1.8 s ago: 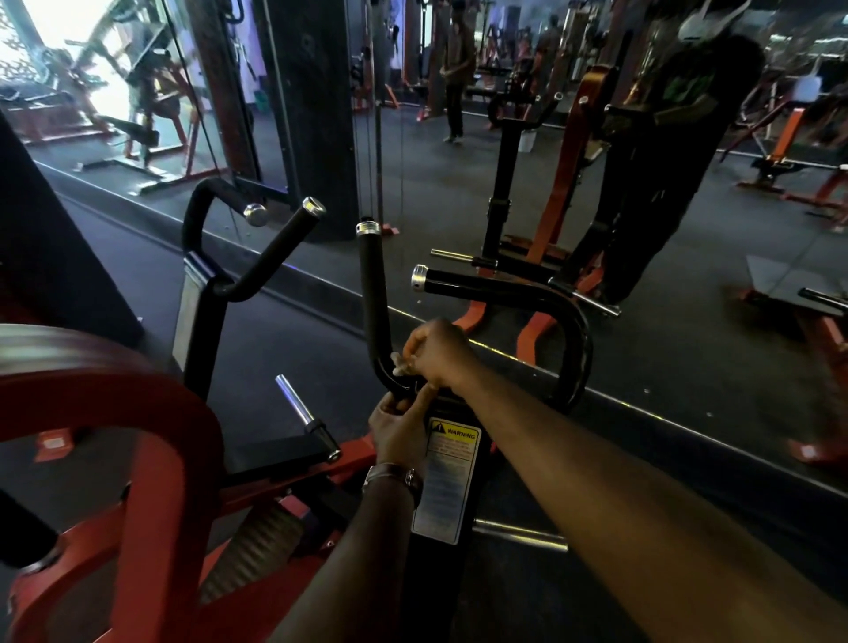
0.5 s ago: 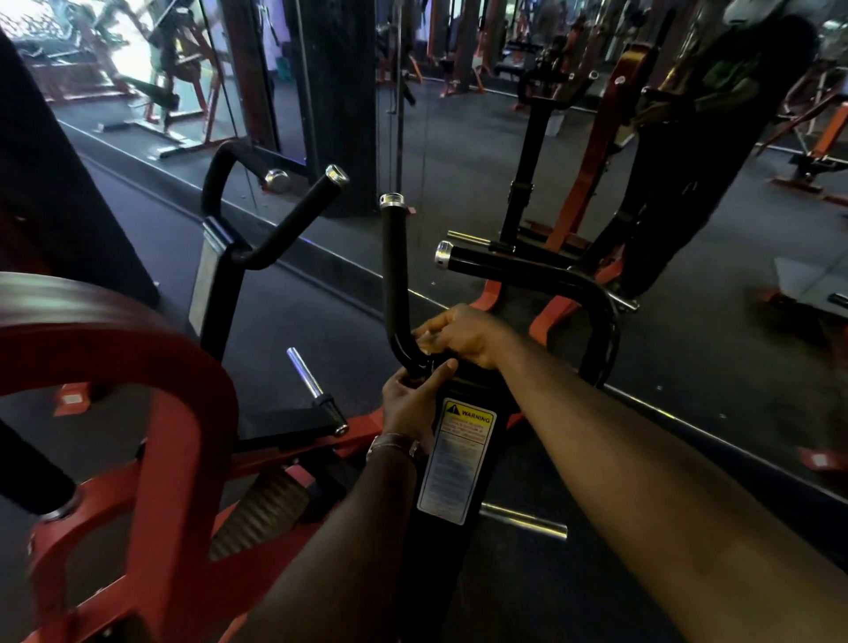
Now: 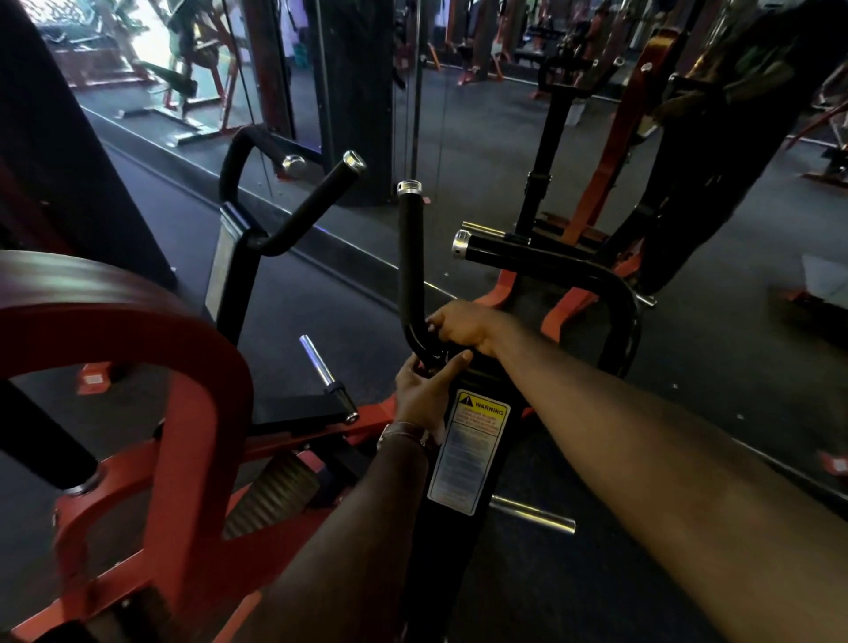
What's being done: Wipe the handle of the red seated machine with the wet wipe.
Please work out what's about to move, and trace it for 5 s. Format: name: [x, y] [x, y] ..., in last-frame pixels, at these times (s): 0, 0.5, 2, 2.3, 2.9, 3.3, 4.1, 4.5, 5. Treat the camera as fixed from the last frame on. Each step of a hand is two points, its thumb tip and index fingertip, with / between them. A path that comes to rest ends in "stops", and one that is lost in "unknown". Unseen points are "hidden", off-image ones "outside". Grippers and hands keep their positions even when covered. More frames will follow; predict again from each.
crumpled white wet wipe: hidden [400, 318] [407, 276] [400, 316] [384, 296] [408, 271] [415, 269] [418, 256] [422, 240]
left hand: [468, 359]/[456, 349] [461, 368]/[455, 357] [465, 361]/[449, 331] [460, 358]/[450, 335] [458, 360]/[448, 338] [460, 361]/[447, 336] [430, 311]/[429, 317] unknown
right hand: [441, 340]/[421, 344] [404, 323]/[402, 329] [407, 276]/[406, 274] [394, 303]/[396, 306] [393, 302]/[394, 303] [420, 285]/[409, 279] [409, 282]/[408, 279] unknown

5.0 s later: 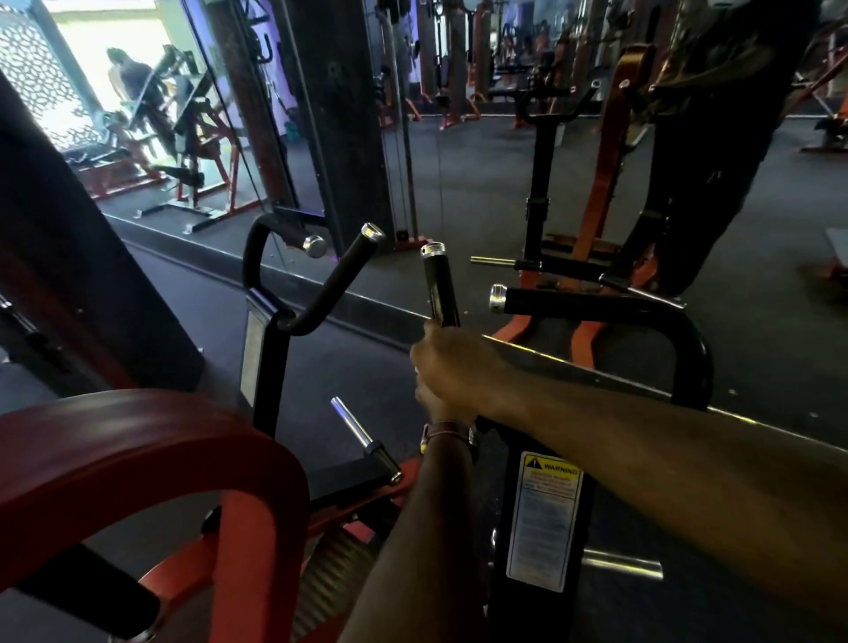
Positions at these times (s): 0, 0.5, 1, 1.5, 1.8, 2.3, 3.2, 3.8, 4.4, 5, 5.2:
crumpled white wet wipe: [455, 300] [456, 285] [461, 311] hidden hidden hidden hidden [453, 294] [441, 250] [415, 246] [418, 243]

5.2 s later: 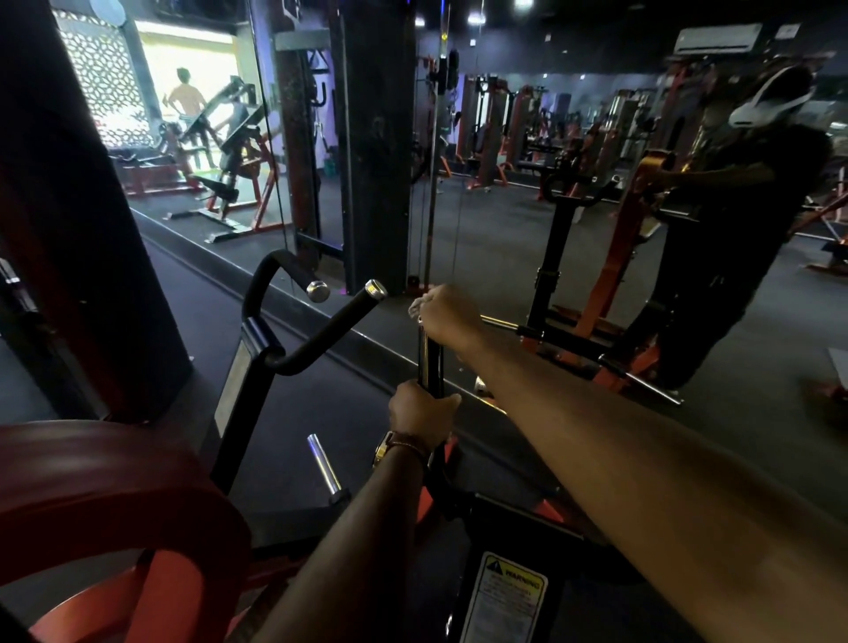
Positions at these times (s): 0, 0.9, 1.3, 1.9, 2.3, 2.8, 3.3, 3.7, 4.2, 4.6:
crumpled white wet wipe: [417, 309] [416, 319] [422, 343] [433, 384] [426, 311] [424, 321] [422, 329] [421, 336] [421, 465] [452, 462]
left hand: [456, 397]/[438, 396] [451, 401]/[439, 400] [440, 398]/[435, 406] [430, 436]/[444, 448] [448, 443]/[448, 453] [452, 449]/[450, 451] [456, 444]/[445, 444] [458, 440]/[450, 442] [456, 494]/[460, 477] [454, 534]/[452, 514]
right hand: [429, 305]/[427, 311] [422, 316]/[423, 324] [435, 336]/[436, 337] [430, 401]/[430, 380] [422, 335]/[417, 324] [416, 329]/[417, 326] [423, 332]/[422, 326] [424, 340]/[424, 331] [417, 466]/[424, 470] [457, 465]/[453, 463]

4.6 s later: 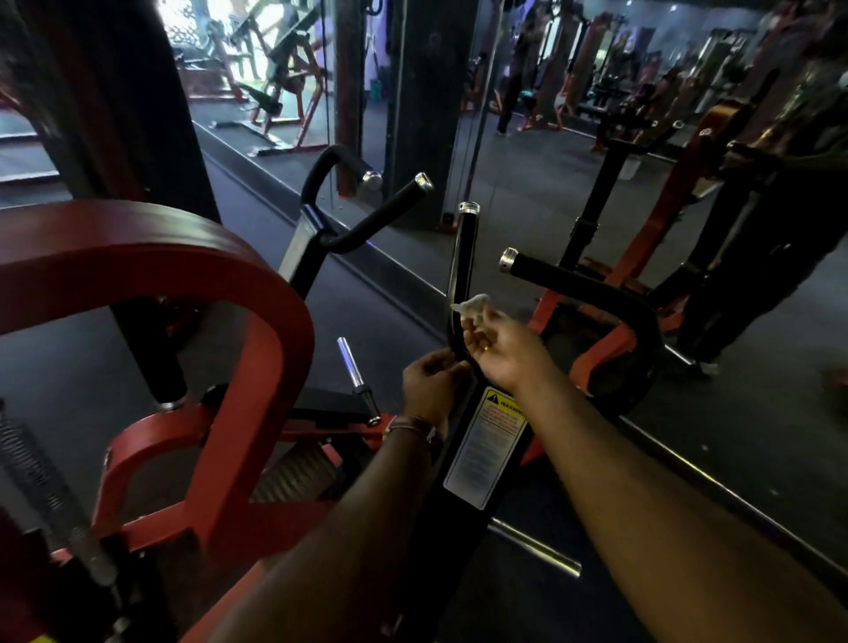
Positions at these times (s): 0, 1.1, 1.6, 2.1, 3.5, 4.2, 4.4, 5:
crumpled white wet wipe: [473, 310] outside [177, 539] [229, 364] [159, 346] [165, 374] [118, 322] [131, 348]
left hand: [465, 370]/[466, 356] outside [169, 557]/[165, 543] [171, 397]/[147, 380] [168, 385]/[171, 368] [168, 387]/[176, 374] [157, 393]/[164, 397] [168, 391]/[171, 389]
right hand: [477, 315]/[474, 310] outside [176, 556]/[171, 543] [212, 357]/[219, 366] [168, 328]/[159, 333] [167, 360]/[165, 346] [132, 311]/[127, 295] [154, 366]/[131, 334]

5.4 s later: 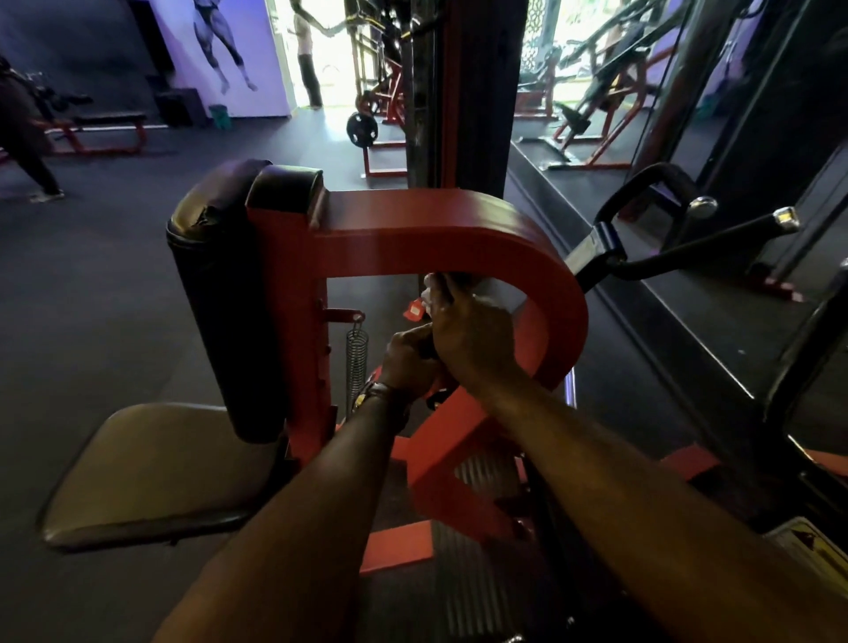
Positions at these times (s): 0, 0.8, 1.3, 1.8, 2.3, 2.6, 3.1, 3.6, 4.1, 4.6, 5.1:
crumpled white wet wipe: [431, 298] [438, 294] [468, 300] [468, 302] [469, 305] [470, 306] [455, 326] [438, 322] [431, 331] [441, 355] [446, 351]
left hand: [442, 358]/[446, 357] [450, 361]/[454, 350] [450, 363]/[461, 334] [447, 364]/[455, 331] [446, 364]/[455, 326] [445, 365]/[456, 334] [437, 371]/[453, 336] [432, 373]/[451, 338] [402, 329]/[442, 342] [402, 328]/[443, 342] [398, 342]/[440, 346]
right hand: [439, 298]/[441, 281] [444, 296]/[444, 268] [472, 283]/[466, 280] [467, 298]/[447, 292] [461, 313]/[449, 308] [479, 285]/[466, 291] [455, 323]/[461, 323] [436, 324]/[439, 329] [434, 349]/[433, 339] [433, 369]/[429, 366] [449, 348]/[439, 338]

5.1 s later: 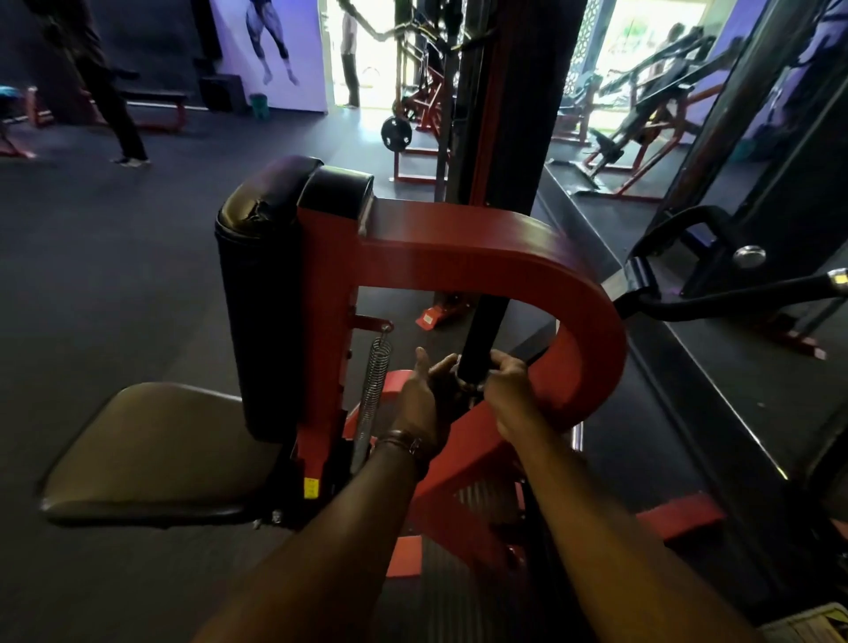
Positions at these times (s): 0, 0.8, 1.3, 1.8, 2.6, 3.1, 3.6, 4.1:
crumpled white wet wipe: [470, 372] [481, 365] [472, 385] [472, 398] [477, 405] [480, 409] [405, 477] [160, 634]
left hand: [423, 356]/[464, 365] [429, 363]/[465, 376] [430, 367]/[472, 380] [455, 360]/[468, 365] [459, 358]/[469, 344] [436, 401]/[455, 398] [385, 493]/[391, 491] [138, 603]/[144, 598]
right hand: [473, 369]/[464, 357] [488, 369]/[488, 354] [466, 374]/[479, 373] [471, 391]/[467, 382] [477, 383]/[466, 371] [489, 396]/[481, 396] [401, 484]/[402, 475] outside/[180, 629]

